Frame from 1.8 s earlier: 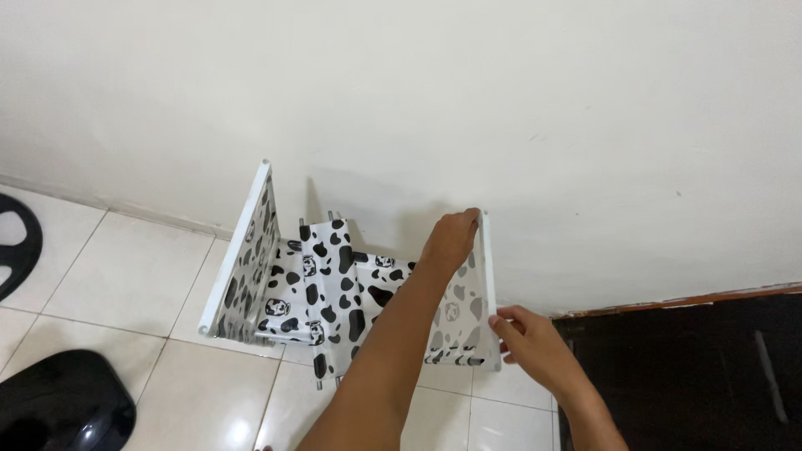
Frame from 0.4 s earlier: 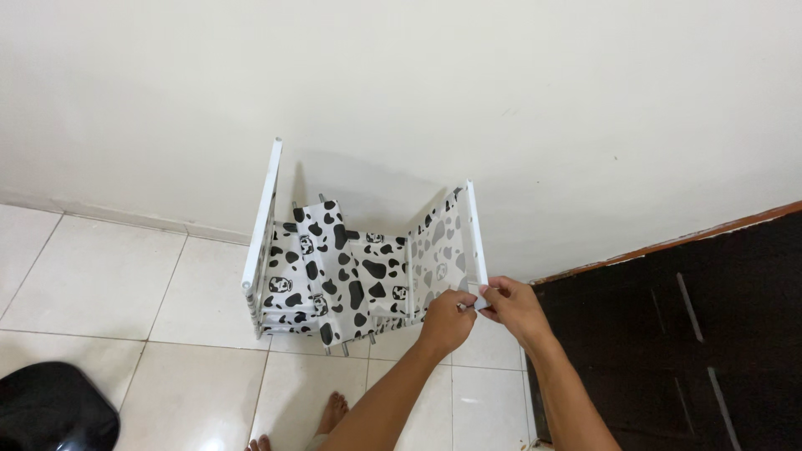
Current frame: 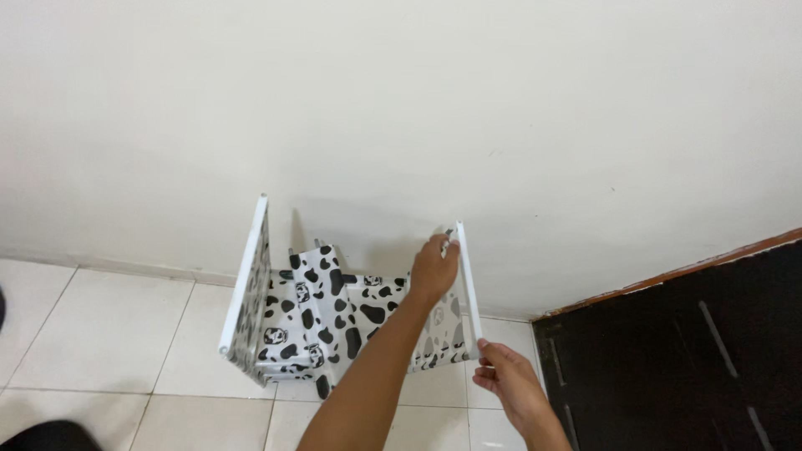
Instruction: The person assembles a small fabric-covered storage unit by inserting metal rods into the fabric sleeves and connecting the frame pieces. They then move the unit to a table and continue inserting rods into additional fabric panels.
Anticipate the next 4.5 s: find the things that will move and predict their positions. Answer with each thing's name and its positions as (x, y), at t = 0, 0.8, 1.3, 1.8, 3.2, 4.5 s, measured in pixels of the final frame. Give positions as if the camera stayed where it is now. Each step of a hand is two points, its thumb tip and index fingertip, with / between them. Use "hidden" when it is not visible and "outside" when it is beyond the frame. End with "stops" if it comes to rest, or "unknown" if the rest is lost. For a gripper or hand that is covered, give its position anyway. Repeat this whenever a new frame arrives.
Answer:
cow-print storage rack frame: (357, 313) (338, 321) (337, 317) (339, 311) (358, 304) (348, 269)
cow-print fabric shelf panel with rods: (326, 313) (326, 313) (326, 313) (326, 313) (326, 313) (320, 267)
left hand: (454, 241)/(446, 238) (451, 219)/(444, 236) (452, 214)/(448, 226) (452, 214)/(454, 226) (251, 240)/(238, 244) (235, 203)/(223, 218)
right hand: (483, 340)/(476, 355) (475, 362)/(449, 370) (478, 352)/(452, 365) (480, 350)/(454, 365) (455, 267)/(463, 275) (316, 327)/(343, 297)

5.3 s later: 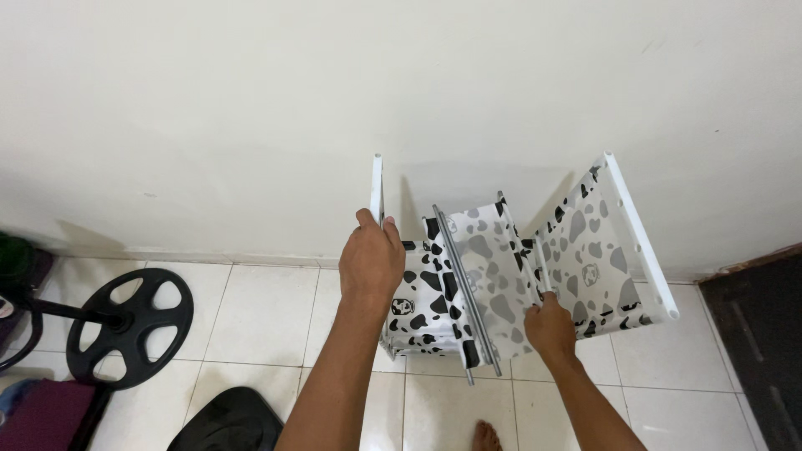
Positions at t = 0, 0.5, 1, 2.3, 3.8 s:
cow-print storage rack frame: (495, 288) (503, 282) (507, 280) (509, 299) (505, 302)
cow-print fabric shelf panel with rods: (489, 286) (525, 309) stops
silver metal rod: (464, 288) (464, 288) (462, 252) (497, 250) (524, 229)
silver metal rod: (470, 291) (470, 291) (470, 258) (524, 231) (553, 275)
left hand: (389, 220)/(374, 230) (385, 212)/(380, 229) (375, 209)/(375, 205) (373, 230)/(391, 228) (374, 248)/(394, 254)
right hand: (533, 306)/(543, 297) (486, 318)/(496, 309) (477, 303)/(483, 300) (585, 270)/(584, 273) (558, 274)/(560, 268)

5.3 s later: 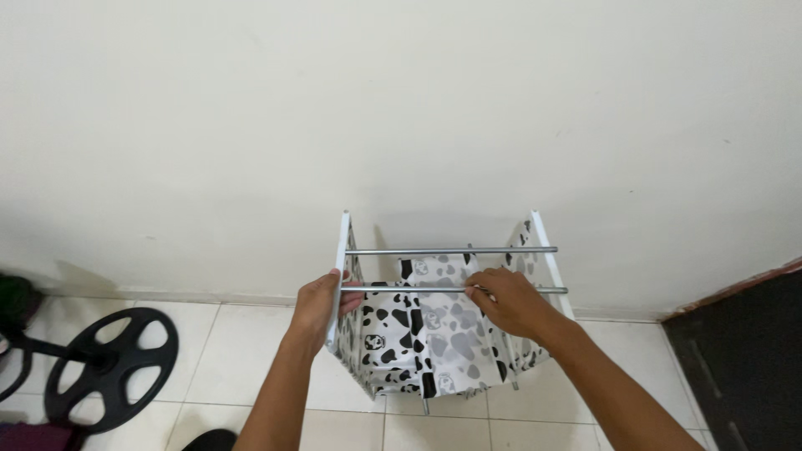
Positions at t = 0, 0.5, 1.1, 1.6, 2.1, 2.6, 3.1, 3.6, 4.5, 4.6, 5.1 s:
silver metal rod: (451, 251) (435, 262) (431, 272) (431, 273) (431, 270) (431, 268) (432, 267) (419, 246) stops
silver metal rod: (454, 289) (436, 307) (436, 307) (436, 307) (436, 307) (436, 307) (436, 307) (432, 293) (417, 274) stops
left hand: (333, 270)/(350, 276) (417, 261)/(406, 245) (451, 268)/(443, 274) (452, 269)/(443, 276) (452, 269)/(443, 276) (454, 269)/(444, 278) (455, 268)/(444, 279) (487, 305)/(475, 297) (482, 285)/(466, 269) (437, 253)/(419, 242) (313, 248)/(320, 255)
right hand: (469, 290)/(469, 289) (553, 261)/(534, 268) (541, 266)/(538, 273) (539, 265)/(535, 272) (544, 260)/(528, 270) (544, 261)/(532, 280) (541, 264)/(528, 282) (549, 292)/(535, 299) (558, 288)/(540, 296) (566, 277)/(550, 288) (545, 236)/(526, 239)

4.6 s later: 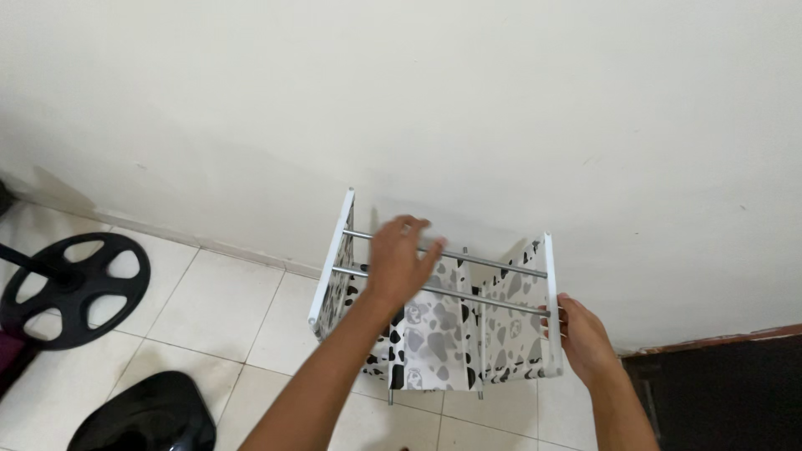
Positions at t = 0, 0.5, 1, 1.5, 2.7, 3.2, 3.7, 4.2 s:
cow-print storage rack frame: (439, 307) (421, 309) (416, 311) (422, 294) (415, 278) (410, 261) (404, 275) (400, 293)
cow-print fabric shelf panel with rods: (434, 326) (434, 326) (434, 326) (434, 326) (434, 326) (428, 287) (408, 300) (407, 328)
left hand: (441, 243)/(424, 225) (311, 205)/(316, 212) (316, 199)/(317, 200) (317, 200)/(326, 203) (347, 227)/(322, 197) (339, 218)/(317, 188) (337, 219)/(317, 191) (355, 238)/(350, 221)
right hand: (565, 298)/(544, 303) (557, 251)/(534, 248) (550, 257)/(528, 260) (565, 264)/(543, 257) (448, 291)/(455, 280) (375, 344)/(392, 330) (388, 356)/(399, 347) (469, 375)/(471, 365)

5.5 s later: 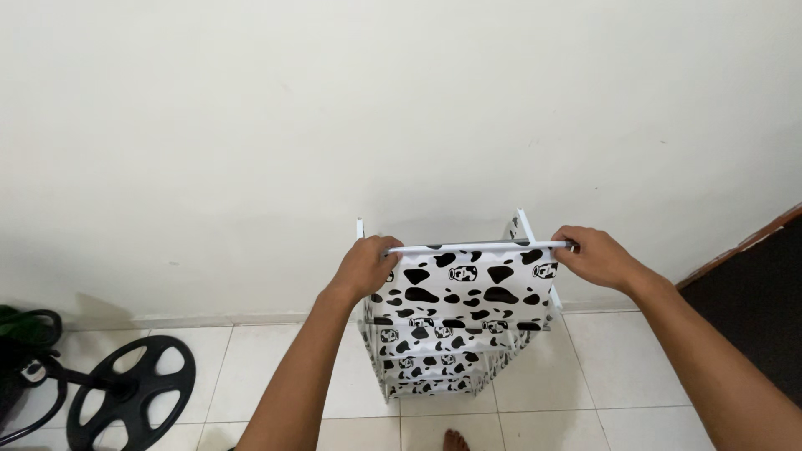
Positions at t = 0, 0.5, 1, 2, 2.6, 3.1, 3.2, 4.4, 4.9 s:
cow-print fabric shelf panel with rods: (464, 286) (467, 308) (464, 314) (477, 301) (476, 303) (479, 294) (479, 296) (484, 300) (500, 303)
left hand: (398, 256)/(398, 249) (395, 261)/(393, 254) (396, 264)/(394, 256) (411, 326)/(413, 333) (411, 339)/(424, 352) (421, 335)/(428, 344) (420, 334)/(428, 344) (427, 332)/(433, 342) (444, 343)/(447, 355)
right hand: (556, 255)/(555, 256) (533, 251)/(532, 249) (494, 258)/(491, 246) (480, 255)/(478, 254) (479, 260)/(487, 264) (500, 264)/(509, 274) (500, 266)/(508, 276) (506, 270)/(508, 271) (546, 300)/(545, 304)

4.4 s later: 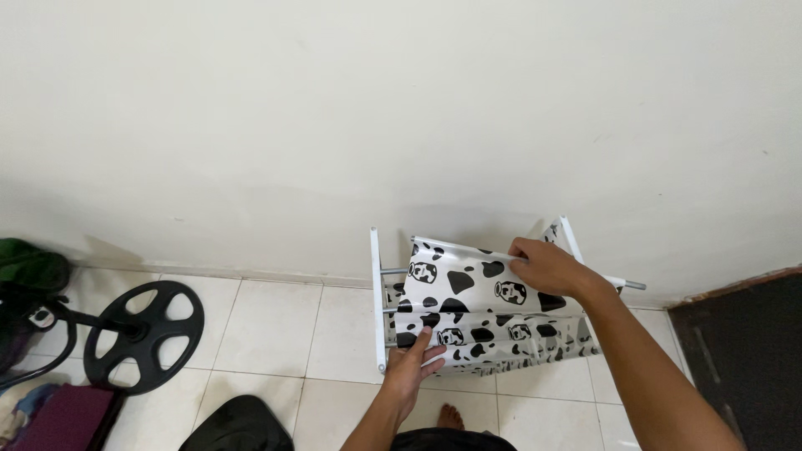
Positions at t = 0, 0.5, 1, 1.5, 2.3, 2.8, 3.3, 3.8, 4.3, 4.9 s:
cow-print fabric shelf panel with rods: (491, 301) (510, 308) (474, 337) (502, 301) (503, 310) (504, 310) (495, 310) (473, 312) (482, 312) (483, 307)
left hand: (428, 329)/(435, 336) (446, 341)/(449, 350) (455, 356)/(460, 353) (462, 322)/(458, 356) (440, 336)/(439, 364) (428, 332)/(440, 345) (438, 342)/(453, 362) (419, 246)/(411, 228) (420, 259)/(414, 257) (431, 254)/(427, 249)
right hand: (517, 266)/(518, 267) (559, 304)/(558, 307) (521, 385)/(518, 375) (543, 327)/(543, 325) (505, 265)/(507, 273) (511, 250)/(511, 255) (494, 252)/(487, 245) (468, 254)/(460, 249) (560, 231)/(577, 222) (554, 239)/(559, 241)

